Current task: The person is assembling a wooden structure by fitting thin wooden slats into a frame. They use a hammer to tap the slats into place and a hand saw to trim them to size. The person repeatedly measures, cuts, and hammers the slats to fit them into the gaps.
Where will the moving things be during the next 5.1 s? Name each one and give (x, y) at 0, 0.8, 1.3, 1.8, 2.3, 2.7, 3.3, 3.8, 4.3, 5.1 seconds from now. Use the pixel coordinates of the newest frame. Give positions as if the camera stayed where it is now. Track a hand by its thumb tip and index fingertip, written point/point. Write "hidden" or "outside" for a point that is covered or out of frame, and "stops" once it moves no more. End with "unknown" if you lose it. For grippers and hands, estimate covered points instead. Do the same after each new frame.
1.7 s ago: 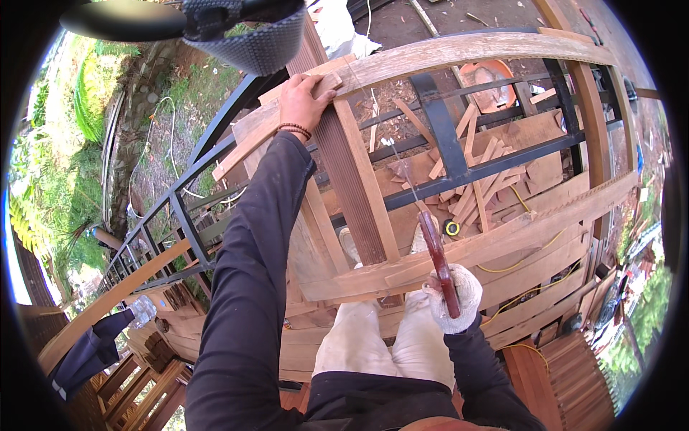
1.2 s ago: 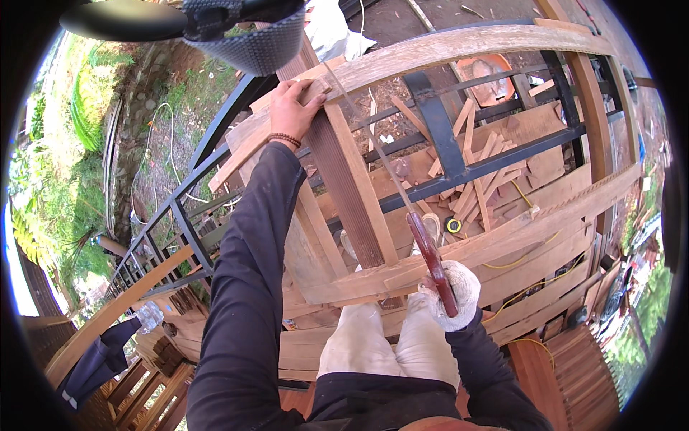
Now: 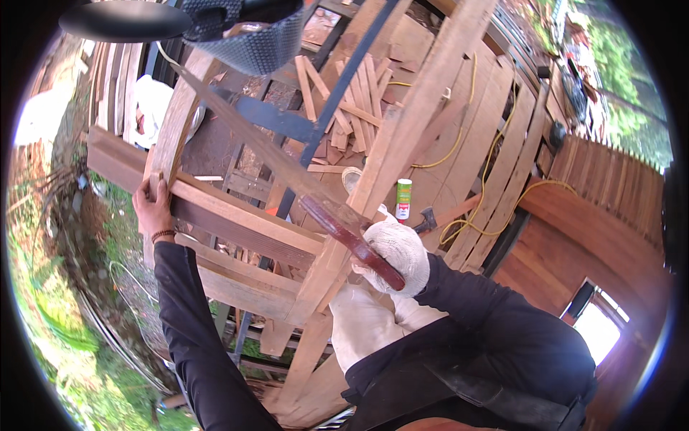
hand saw with red-brown handle: (285, 172) (289, 203) (203, 267) (253, 292) (201, 317) (202, 339) (227, 294) (235, 207) (295, 181) (284, 167)
reddish-brown plank with pointed ends: (433, 131) (433, 131) (432, 132) (470, 162) (373, 163) (248, 230) (224, 213) (220, 231) stops
thin light wooden slat: (149, 205) (156, 237) (156, 237) (156, 237) (156, 237) (156, 237) (156, 237) (156, 237) (162, 237) (183, 211)
left hand: (162, 182)/(149, 181) (300, 218)/(306, 208) (224, 274)/(229, 274) (253, 290)/(253, 276) (234, 342)/(228, 340) (242, 362)/(237, 363) (259, 338)/(254, 339) (257, 243)/(254, 241) (171, 208)/(148, 208) (195, 186)/(181, 184)
right hand: (359, 270)/(364, 258) (428, 241)/(423, 217) (398, 159)/(418, 161) (461, 194)/(452, 177) (348, 278)/(345, 265) (316, 311)/(313, 300) (277, 298)/(289, 290) (328, 287)/(317, 261) (392, 298)/(371, 245) (367, 247)/(374, 241)

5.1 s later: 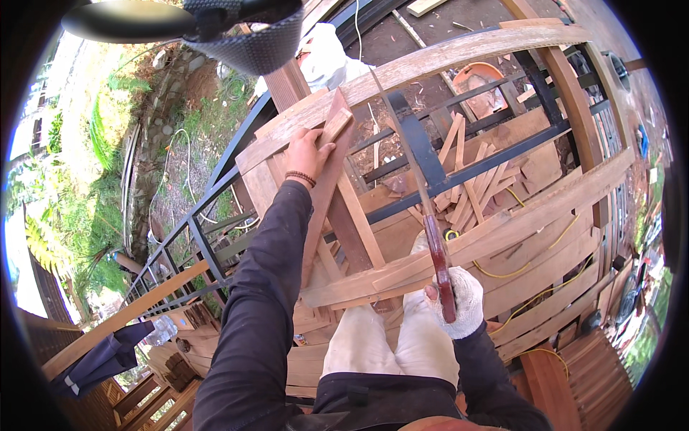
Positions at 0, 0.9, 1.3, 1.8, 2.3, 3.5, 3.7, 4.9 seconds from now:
hand saw with red-brown handle: (421, 194) (443, 204) (413, 199) (403, 198) (396, 200) (362, 186) (362, 185) (361, 180)
thin light wooden slat: (307, 153) (292, 151) stops
left hand: (331, 145)/(321, 134) (329, 143)/(328, 126) (337, 135)/(330, 116) (342, 131)/(334, 116) (342, 131)/(334, 116) (337, 131)/(333, 118) (337, 131)/(333, 119) (322, 119)/(321, 112)
right hand: (428, 289)/(437, 289) (446, 285)/(454, 284) (426, 290)/(433, 292) (415, 295)/(423, 293) (409, 296)/(417, 291) (392, 283)/(397, 276) (390, 283)/(395, 277) (394, 274)/(400, 265)

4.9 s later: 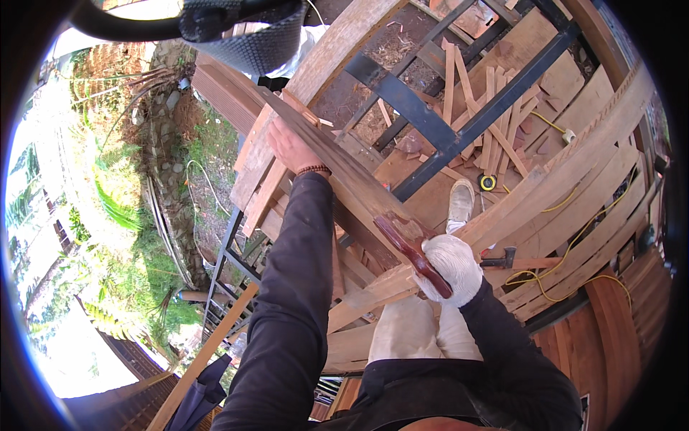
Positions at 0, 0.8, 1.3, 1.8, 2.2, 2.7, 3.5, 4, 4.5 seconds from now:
hand saw with red-brown handle: (353, 183) (357, 186) (358, 186) (311, 141) (315, 141) (367, 191) (340, 164) (309, 133) (402, 116)
left hand: (290, 124)/(286, 117) (296, 124)/(290, 120) (315, 123)/(289, 120) (300, 123)/(289, 118) (302, 122)/(292, 119) (301, 124)/(290, 121) (303, 124)/(294, 122) (293, 127)/(289, 122) (300, 113)/(298, 120)
right hand: (420, 278)/(424, 269) (420, 269)/(422, 261) (416, 263)/(417, 250) (397, 246)/(399, 228) (393, 239)/(395, 225) (421, 261)/(418, 243) (404, 240)/(407, 232) (385, 220)/(391, 213) (462, 236)/(463, 216)

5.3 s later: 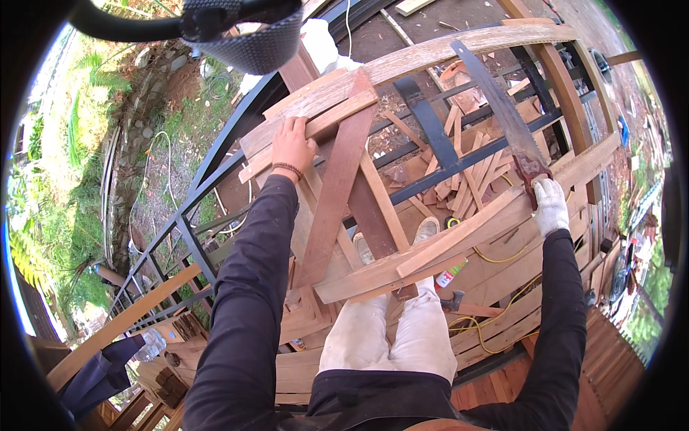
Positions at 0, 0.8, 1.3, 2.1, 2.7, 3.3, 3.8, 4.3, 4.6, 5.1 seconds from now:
reddish-brown plank with pointed ends: (338, 181) (338, 181) (344, 154) (291, 223) (289, 217) stops
thin light wooden slat: (308, 133) (360, 214) (331, 199) (292, 223) (290, 220) (289, 221) (291, 221) stops
thin light wooden slat: (463, 233) (373, 224) (410, 213) (332, 186) (330, 182) (324, 183) (334, 178) (330, 175) (333, 175) (327, 175)
left hand: (309, 139)/(305, 118) (370, 252)/(372, 246) (346, 202)/(317, 187) (308, 224)/(277, 220) (310, 221)/(280, 219) (310, 222)/(281, 219) stops
right hand: (540, 205)/(537, 185) (369, 288)/(380, 268) (402, 263)/(415, 245) (342, 229)/(356, 203) (341, 223)/(353, 199) (340, 226)/(350, 201) (350, 222)/(360, 199) (355, 220)/(363, 196) (359, 220)/(366, 195) (345, 225)/(355, 201)

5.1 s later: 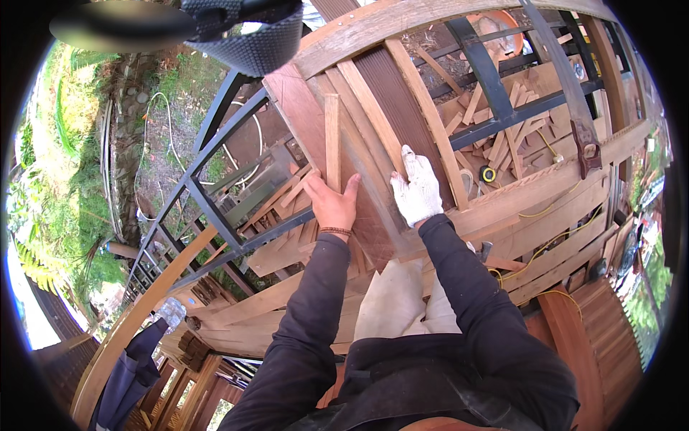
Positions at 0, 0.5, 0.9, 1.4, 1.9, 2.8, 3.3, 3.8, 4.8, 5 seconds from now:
reddish-brown plank with pointed ends: (326, 165) (344, 188) (324, 166) stops
thin light wooden slat: (334, 172) (329, 172) (387, 217) (467, 180) (466, 184) (476, 236) (501, 219) hidden hidden hidden
thin light wooden slat: (376, 119) (398, 155) (398, 155) (398, 155) (383, 151) (375, 146) (383, 155) (393, 164) (395, 156) (401, 164)
left hand: (357, 176)/(317, 172) (354, 171)/(315, 169) (383, 233)/(375, 220) (390, 187)/(385, 166) (408, 198)/(411, 196) (402, 196)/(399, 200) (393, 205)/(392, 184) (407, 216)/(405, 187) (389, 193)/(393, 172) (399, 200)/(410, 179)
right hand: (395, 176)/(406, 149) (435, 197)/(433, 177) (433, 271)/(439, 248) (466, 254)/(480, 231) (470, 251)/(484, 234) (497, 284)/(509, 268) (493, 250)/(503, 244) (500, 190)/(509, 186) (469, 242)/(471, 246) (483, 246)/(485, 246)

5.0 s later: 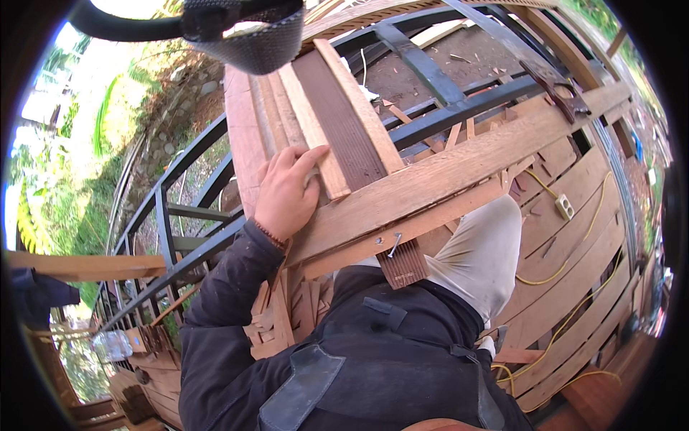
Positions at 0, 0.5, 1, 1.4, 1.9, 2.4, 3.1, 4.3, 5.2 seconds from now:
thin light wooden slat: (312, 129) (315, 121) (315, 118) (313, 116) (315, 123) (317, 128) (327, 142) (323, 150) (327, 150)
hatchet with dark handle: hidden (500, 225) (364, 204) (365, 213) (374, 183) (423, 149) (461, 156) (457, 154) (472, 160)
left hand: (311, 179)/(324, 150) (320, 159)/(339, 148) (323, 157)/(341, 148) (323, 157)/(341, 148) (323, 173)/(342, 158) (324, 189)/(338, 168) (328, 192)/(335, 177) (324, 191)/(332, 181) (327, 198)/(333, 184)
right hand: (484, 338)/(487, 340) (531, 214)/(526, 187) (407, 190)/(394, 176) (406, 194)/(394, 178) (428, 185)/(416, 161) (467, 211)/(475, 188) (496, 231)/(519, 173) (482, 225)/(520, 187) (494, 232)/(532, 186)

